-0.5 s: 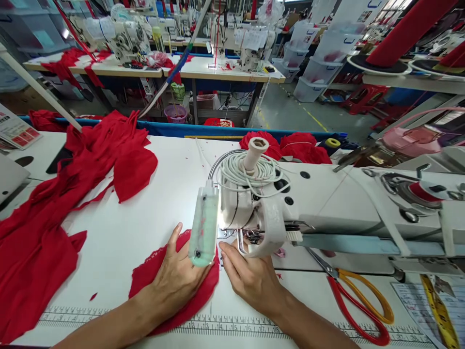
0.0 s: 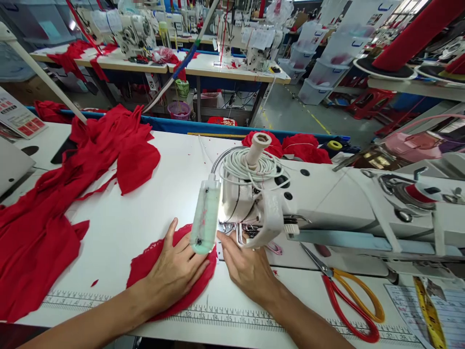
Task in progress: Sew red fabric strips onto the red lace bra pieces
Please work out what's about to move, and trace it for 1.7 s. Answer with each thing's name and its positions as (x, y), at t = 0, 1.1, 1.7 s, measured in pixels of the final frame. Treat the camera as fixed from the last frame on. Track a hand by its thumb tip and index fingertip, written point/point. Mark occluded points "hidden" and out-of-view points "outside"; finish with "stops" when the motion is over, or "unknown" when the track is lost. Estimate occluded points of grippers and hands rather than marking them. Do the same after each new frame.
red lace bra cup piece: (172, 274) (183, 266) (182, 267)
left hand: (204, 256)/(211, 251) (205, 251)/(222, 237) (205, 250)/(223, 238)
right hand: (231, 244)/(219, 236) (236, 240)/(219, 224) (241, 239)/(232, 239)

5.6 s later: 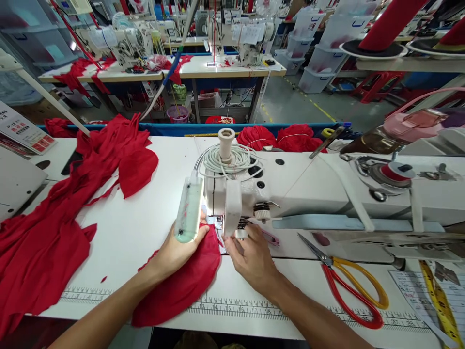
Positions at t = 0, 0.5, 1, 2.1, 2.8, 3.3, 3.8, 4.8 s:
red lace bra cup piece: (180, 281) (179, 287) (179, 289) (179, 273) (180, 271) (180, 266) (181, 260) (184, 254)
left hand: (206, 223)/(205, 222) (211, 233)/(213, 234) (216, 237)/(214, 244) unknown
right hand: (226, 234)/(225, 241) (221, 237)/(216, 243) (223, 237)/(221, 243) (215, 243)/(213, 230) (214, 243)/(213, 228) (214, 245)/(213, 228) (214, 244)/(213, 226) (219, 240)/(217, 227)

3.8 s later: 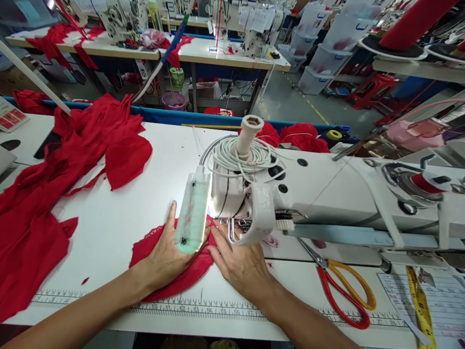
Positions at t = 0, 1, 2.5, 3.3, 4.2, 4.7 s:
red lace bra cup piece: (174, 262) (178, 255) (177, 252) (177, 252) (168, 240) (169, 239)
left hand: (197, 242)/(218, 232) (202, 233)/(210, 230) (204, 233)/(212, 232) (208, 239)/(211, 234) (201, 242)/(208, 242) (198, 246)/(211, 245)
right hand: (211, 245)/(211, 225) (216, 240)/(214, 226) (249, 228)/(239, 229) (240, 227)/(236, 238) (230, 256)/(212, 247) (228, 260)/(215, 253)

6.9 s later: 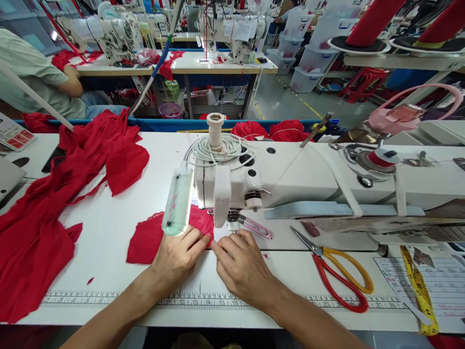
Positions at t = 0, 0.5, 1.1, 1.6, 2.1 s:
left hand: (199, 239)/(210, 237) (194, 240)/(209, 237) (194, 239)/(207, 238) (199, 240)/(208, 238) (203, 249)/(209, 241)
right hand: (220, 254)/(211, 247) (220, 255)/(209, 246) (221, 254)/(211, 247) (221, 254)/(209, 246) (220, 249)/(207, 236)

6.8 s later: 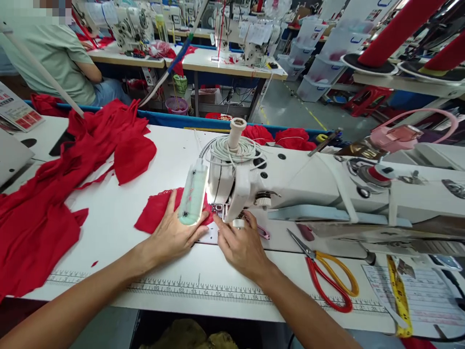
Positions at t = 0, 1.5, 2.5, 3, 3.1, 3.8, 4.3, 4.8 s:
red lace bra cup piece: (170, 211) (179, 198) stops
long red fabric strip: hidden hidden hidden (1, 170) (9, 184) outside (200, 287) (200, 284)
left hand: (207, 226)/(204, 221) (161, 212)/(165, 211) (102, 177)/(93, 173) (25, 142)/(23, 137) unknown
right hand: (223, 228)/(214, 216) (225, 232)/(218, 223) (225, 235)/(217, 228) stops

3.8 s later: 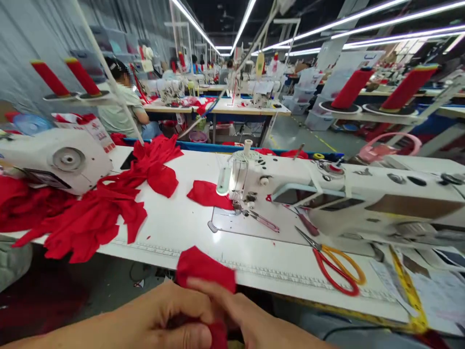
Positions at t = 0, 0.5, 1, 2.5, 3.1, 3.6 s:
long red fabric strip: (207, 281) (227, 251) (226, 254) (215, 265) stops
left hand: (210, 328)/outside (179, 228)/(171, 235) (238, 296)/(233, 262) (209, 279)/(213, 265) (207, 282)/(214, 267) (208, 278)/(212, 266)
right hand: outside/(194, 286) (289, 260)/(297, 273) (269, 252)/(261, 251) (225, 272)/(219, 257) (227, 271)/(222, 259) (226, 272)/(222, 260)

